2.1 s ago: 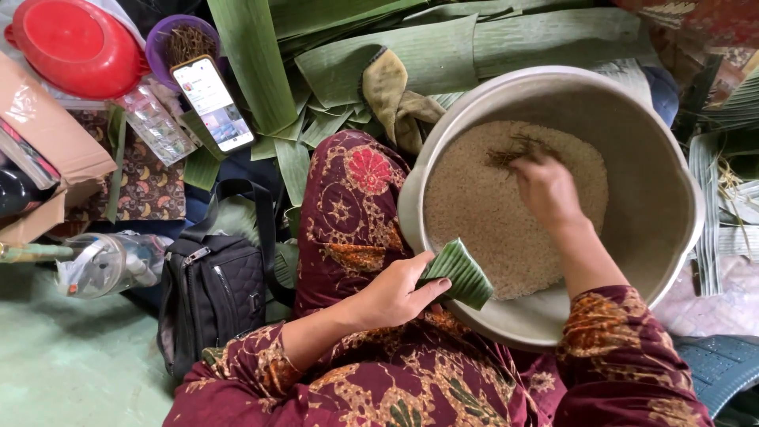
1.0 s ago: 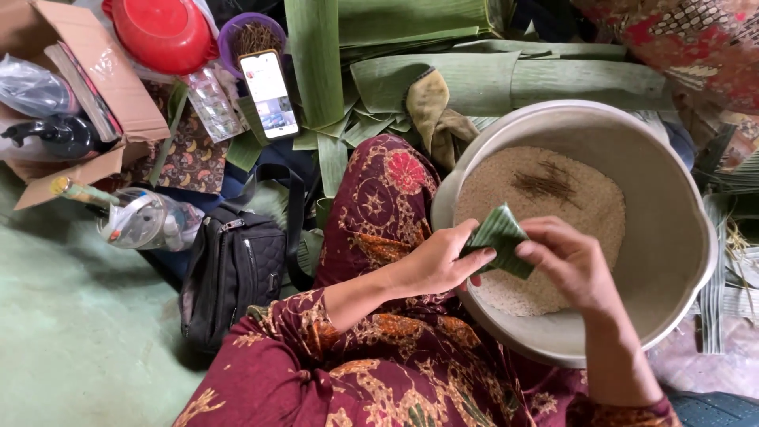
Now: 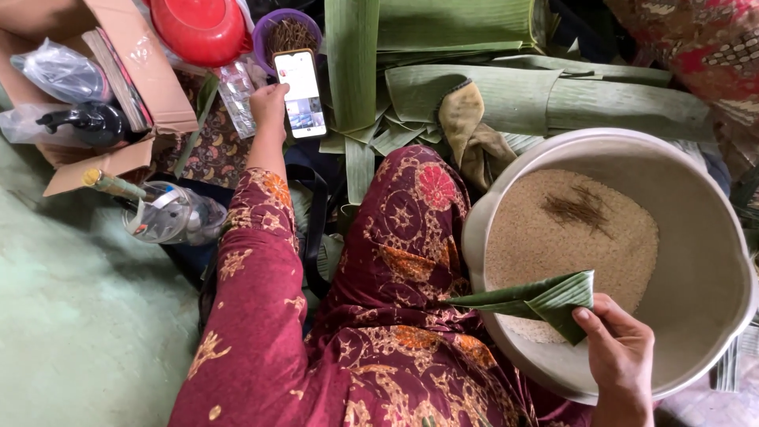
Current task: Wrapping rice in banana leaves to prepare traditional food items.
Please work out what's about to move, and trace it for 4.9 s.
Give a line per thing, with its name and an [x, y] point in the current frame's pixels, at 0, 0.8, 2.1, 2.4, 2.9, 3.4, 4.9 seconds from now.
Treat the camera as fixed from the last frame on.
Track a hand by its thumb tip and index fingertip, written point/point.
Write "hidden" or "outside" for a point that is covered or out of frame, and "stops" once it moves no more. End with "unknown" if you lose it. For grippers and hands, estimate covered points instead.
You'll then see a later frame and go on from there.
folded banana leaf rice packet: [556, 302] [556, 306] [537, 276] [542, 286] [531, 311] [534, 322] [553, 332]
thin wooden pin: hidden hidden [546, 288] [547, 297] [541, 323] [541, 334] [563, 346]
left hand: [289, 86]/[282, 85] [288, 82]/[280, 87] [539, 291]/[541, 287] [544, 313]/[543, 304] [529, 330]/[531, 314] [529, 343]/[533, 338] [549, 355]/[551, 343]
right hand: [579, 312]/[572, 304] [580, 317]/[572, 309] [566, 298]/[558, 293] [563, 310]/[558, 307] [559, 332]/[550, 327] [553, 345]/[551, 338] [569, 354]/[578, 352]

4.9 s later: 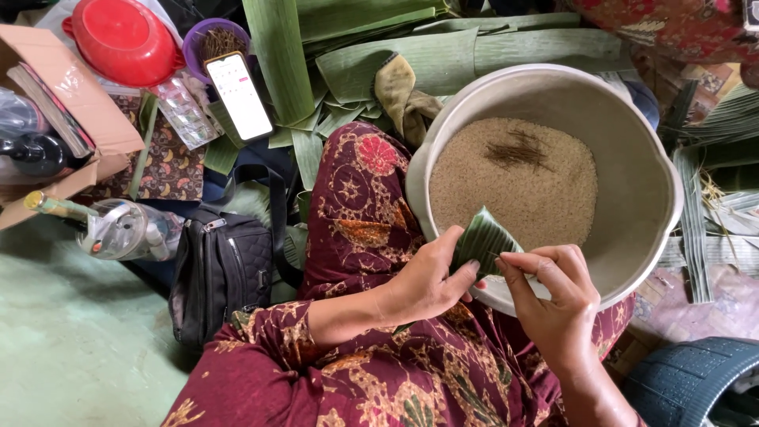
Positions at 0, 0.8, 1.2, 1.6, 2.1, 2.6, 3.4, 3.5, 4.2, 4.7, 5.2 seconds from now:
folded banana leaf rice packet: [484, 244] [477, 262] [481, 233] [478, 231] [478, 235] [472, 259] [444, 312] [443, 320] [441, 329] [496, 264] [498, 267]
thin wooden pin: [495, 255] [487, 272] [512, 247] [491, 239] [491, 246] [479, 268] [453, 321] [452, 330] hidden hidden hidden
left hand: [482, 265]/[486, 256] [475, 286]/[478, 278] [477, 258]/[476, 245] [476, 252]/[479, 241] [474, 257]/[479, 250] [469, 282]/[470, 273] [429, 315]/[428, 321] [430, 321]/[437, 326] [436, 335]/[453, 333] [460, 295]/[493, 284] [464, 285]/[492, 251]
right hand: [501, 261]/[507, 256] [489, 282]/[494, 276] [519, 255]/[522, 248] [503, 247]/[506, 240] [502, 250]/[501, 248] [488, 270]/[487, 268] [459, 332]/[459, 325] [456, 337]/[457, 331] [451, 345]/[450, 337] [525, 294]/[523, 279] [498, 291]/[520, 240]

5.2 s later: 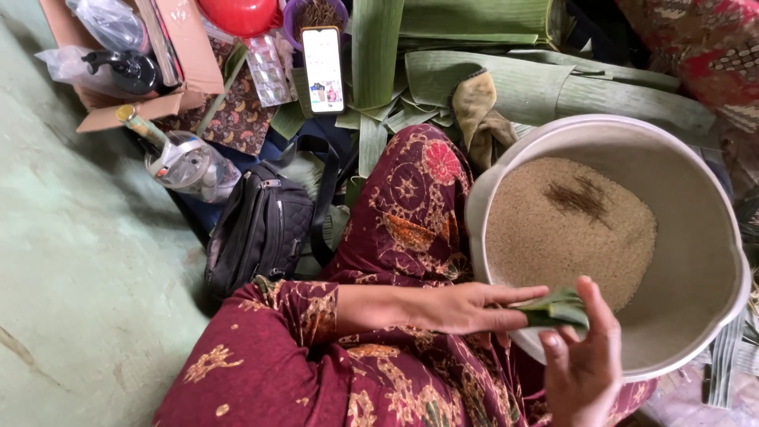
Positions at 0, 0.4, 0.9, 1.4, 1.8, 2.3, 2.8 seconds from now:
folded banana leaf rice packet: [556, 311] [546, 296] [615, 338] [616, 335] [670, 307] outside outside
left hand: [519, 318]/[548, 293] [511, 260]/[523, 237] [318, 43]/[311, 56] [318, 51]/[307, 59] [338, 46]/[322, 38] [458, 173]/[469, 164] [456, 174]/[465, 164]
right hand: [550, 334]/[587, 292] [558, 304]/[583, 290] [653, 342]/[676, 334] [659, 336]/[681, 333] [709, 316]/[744, 309] outside outside

